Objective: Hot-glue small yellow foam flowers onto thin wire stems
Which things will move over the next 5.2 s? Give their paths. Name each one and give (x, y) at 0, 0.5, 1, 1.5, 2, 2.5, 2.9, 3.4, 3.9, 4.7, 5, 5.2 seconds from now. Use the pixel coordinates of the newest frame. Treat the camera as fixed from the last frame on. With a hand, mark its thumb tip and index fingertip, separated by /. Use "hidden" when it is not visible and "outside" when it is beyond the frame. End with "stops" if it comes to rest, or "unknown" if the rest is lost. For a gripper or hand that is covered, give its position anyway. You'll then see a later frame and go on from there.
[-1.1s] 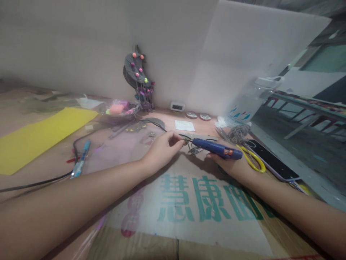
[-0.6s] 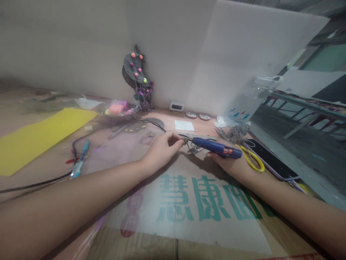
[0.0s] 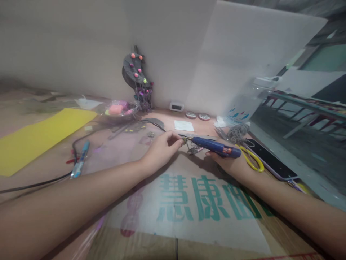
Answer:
blue hot glue gun: (216, 147) (215, 147) (215, 147) (229, 130) (200, 114) (197, 120) stops
thin wire stem with yellow foam flower: (185, 142) (185, 141) (185, 142) (185, 140) (186, 141) (186, 140) (185, 139) (187, 142) (187, 143) (188, 148) stops
left hand: (183, 141)/(182, 143) (182, 140)/(181, 142) (182, 140)/(181, 142) (182, 140)/(182, 142) (183, 141)/(182, 143) (183, 140)/(182, 142) (182, 139)/(181, 141) (184, 141)/(182, 143) (185, 143)/(183, 145) (187, 146)/(185, 148) stops
right hand: (206, 151)/(209, 150) (207, 151)/(209, 150) (207, 152)/(209, 150) (218, 138)/(216, 143) (197, 121)/(198, 119) (206, 122)/(212, 114) (186, 147)/(190, 140) (192, 141)/(192, 146) (192, 143)/(192, 148) (194, 142)/(193, 144) (193, 143)/(195, 146) (193, 143)/(195, 146)

